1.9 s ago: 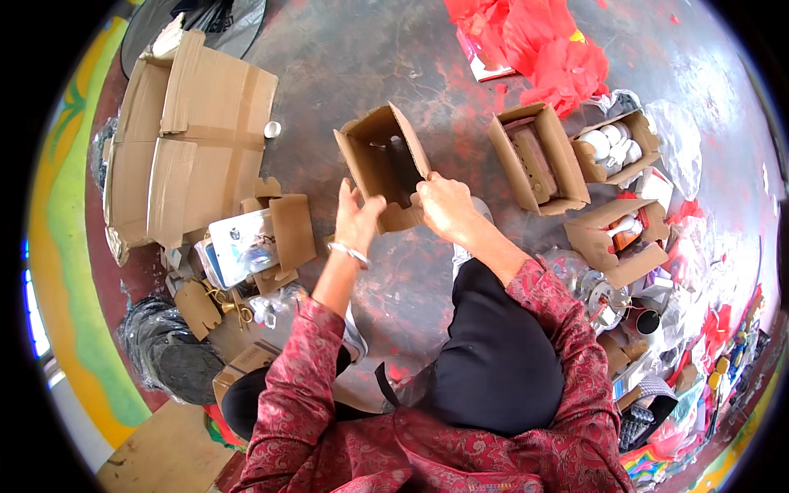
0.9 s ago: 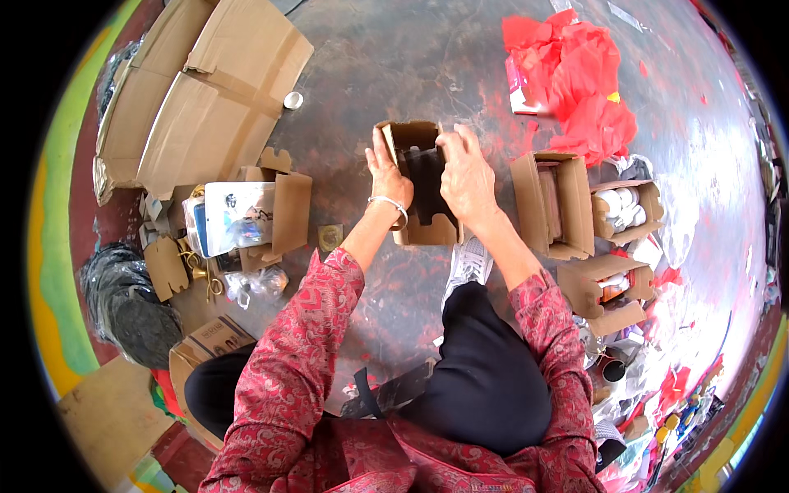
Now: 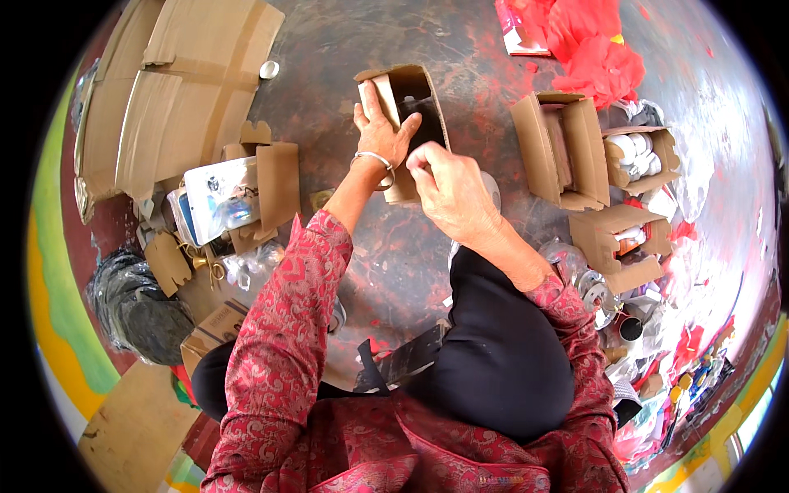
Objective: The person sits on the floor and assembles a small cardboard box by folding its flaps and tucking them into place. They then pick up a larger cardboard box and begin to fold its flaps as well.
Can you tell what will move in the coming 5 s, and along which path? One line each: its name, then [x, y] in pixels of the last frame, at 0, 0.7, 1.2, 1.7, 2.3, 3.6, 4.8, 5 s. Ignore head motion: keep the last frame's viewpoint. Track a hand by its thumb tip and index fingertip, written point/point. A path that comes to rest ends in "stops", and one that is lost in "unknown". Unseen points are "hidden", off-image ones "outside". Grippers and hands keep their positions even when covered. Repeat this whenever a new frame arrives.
small brown cardboard box: [407, 129] [432, 125] [439, 131] [438, 129] [435, 134] [428, 149] stops
left hand: [421, 119]/[363, 83] [443, 117]/[387, 78] [429, 149]/[409, 101] [419, 150]/[429, 116] [423, 150]/[414, 112] [423, 146]/[393, 98] [421, 148]/[391, 99] [417, 150]/[391, 100]
right hand: [428, 168]/[426, 150] [457, 193]/[458, 175] [466, 180]/[462, 172] [462, 176]/[459, 161] [460, 98]/[460, 77] [432, 101]/[436, 94] [432, 101]/[424, 89] [431, 90]/[438, 95]

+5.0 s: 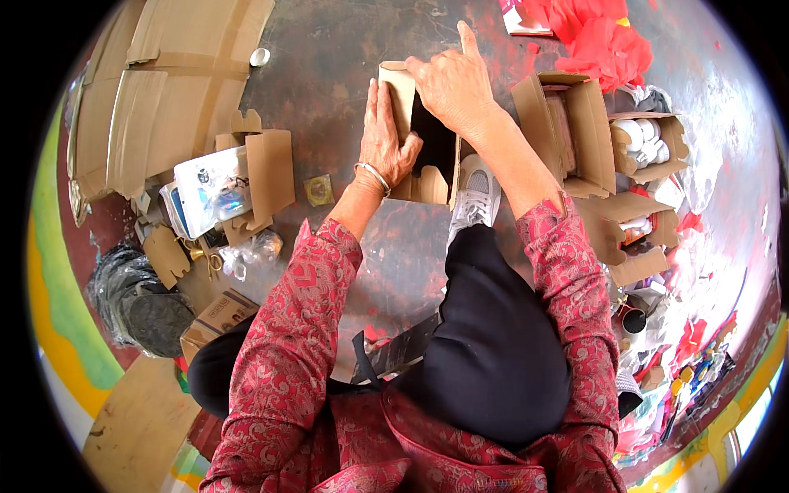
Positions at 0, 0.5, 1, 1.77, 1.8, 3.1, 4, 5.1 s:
left hand: [410, 135]/[381, 83] [409, 139]/[390, 87] [390, 133]/[380, 90] [401, 136]/[398, 84] [405, 137]/[402, 85] [423, 148]/[426, 94] unknown
right hand: [423, 71]/[431, 76] [435, 69]/[432, 67] [441, 65]/[433, 66] [443, 80]/[433, 79] [444, 79]/[435, 80] [443, 88]/[443, 83] [437, 83]/[439, 70] [430, 71]/[440, 73]

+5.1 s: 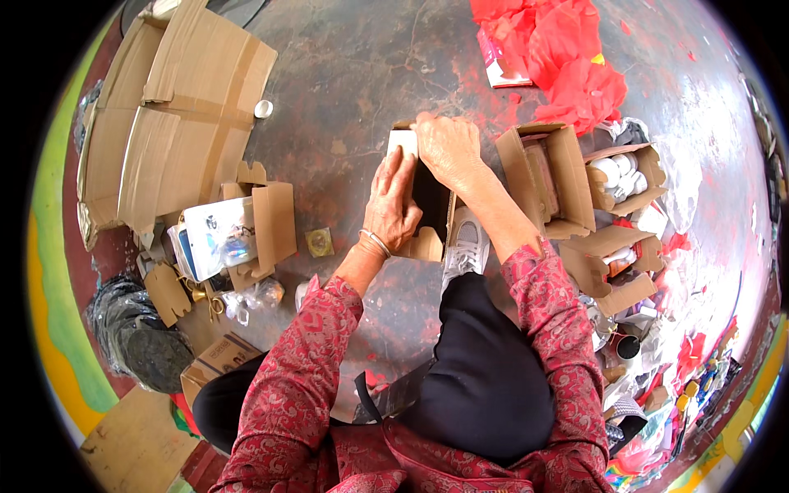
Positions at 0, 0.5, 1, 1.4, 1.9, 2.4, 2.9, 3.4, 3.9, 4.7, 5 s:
left hand: [408, 202]/[411, 155] [411, 199]/[397, 148] [416, 175]/[408, 139] [412, 169]/[403, 136] [404, 156]/[393, 141] [401, 160]/[393, 142] [415, 155]/[411, 144] [415, 161]/[409, 141] [419, 165]/[416, 139] [430, 168]/[421, 142] [408, 170]/[415, 142]
right hand: [421, 132]/[429, 133] [441, 141]/[438, 135] [440, 140]/[434, 142] [436, 150]/[432, 149] [436, 152]/[434, 153] [436, 154]/[438, 153] [438, 145]/[450, 135] [446, 165]/[465, 139] [429, 171]/[441, 140] [445, 167]/[467, 129] [447, 160]/[472, 129]

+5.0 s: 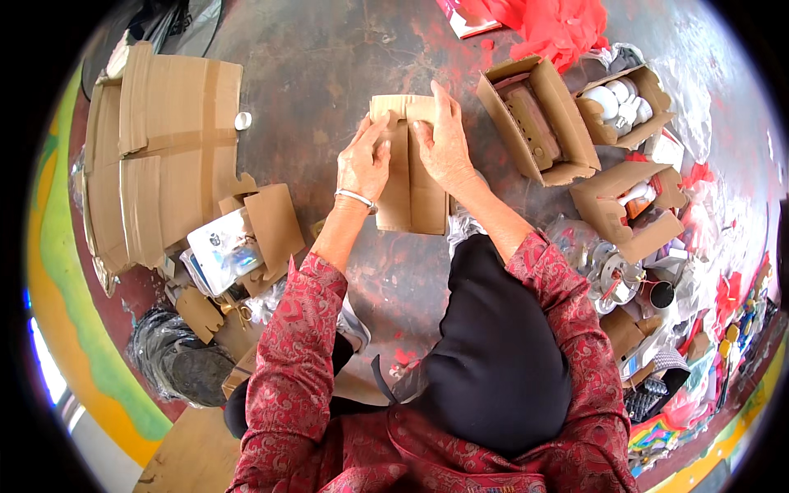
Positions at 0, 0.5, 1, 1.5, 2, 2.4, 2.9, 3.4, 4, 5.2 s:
small brown cardboard box: [411, 164] [410, 162] [409, 163] [391, 188] [373, 198] [367, 196] [375, 186] [368, 188] [369, 200] [384, 190]
left hand: [384, 142]/[384, 112] [405, 149]/[383, 115] [416, 174]/[379, 117] [380, 182]/[419, 135] [356, 201]/[375, 124] [338, 215]/[309, 199] [350, 182]/[318, 149] [343, 188]/[316, 163] [325, 163]/[324, 163] [364, 168]/[340, 158]
right hand: [422, 122]/[439, 84] [428, 138]/[435, 102] [438, 159]/[430, 126] [426, 167]/[442, 123] [411, 191]/[421, 150] [411, 198]/[427, 161] [374, 192]/[364, 144] [375, 177]/[367, 141] [393, 181]/[386, 154] [379, 176]/[358, 137]

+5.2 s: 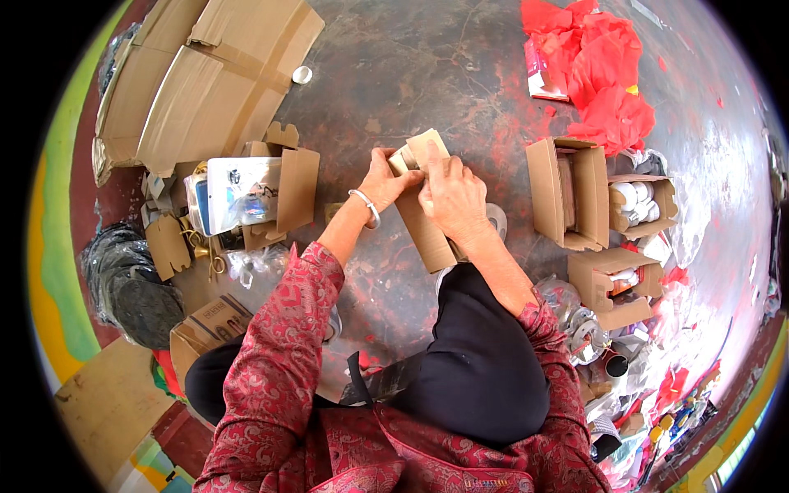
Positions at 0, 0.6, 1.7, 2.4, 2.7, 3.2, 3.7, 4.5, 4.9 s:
left hand: [420, 173]/[394, 154] [401, 179]/[392, 148] [415, 174]/[391, 153] stops
right hand: [433, 186]/[432, 145] [435, 183]/[445, 144] [455, 164]/[452, 153] [437, 185]/[447, 148] [446, 178]/[449, 146] [441, 186]/[448, 147] [435, 188]/[447, 145] stops

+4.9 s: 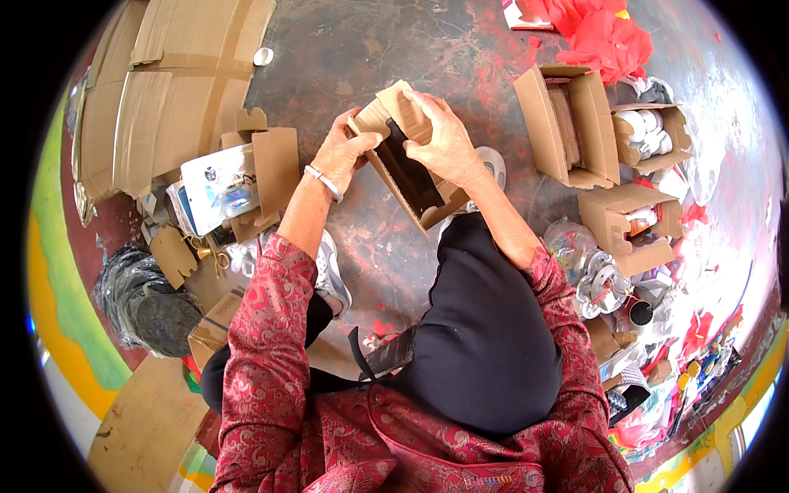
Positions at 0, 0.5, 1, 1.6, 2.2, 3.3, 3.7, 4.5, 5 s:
left hand: [381, 134]/[361, 110] [379, 127]/[358, 110] [374, 132]/[359, 111] [373, 130]/[356, 112] [371, 131]/[354, 112] [386, 138]/[347, 100] [391, 147]/[338, 93] [380, 140]/[344, 106] [396, 146]/[340, 99]
right hand: [411, 143]/[412, 94] [408, 143]/[412, 91] [403, 150]/[411, 93] [402, 150]/[399, 100] [393, 143]/[396, 97] [378, 115]/[377, 103] [377, 115]/[376, 101] [383, 115]/[376, 102] [382, 111]/[376, 102]

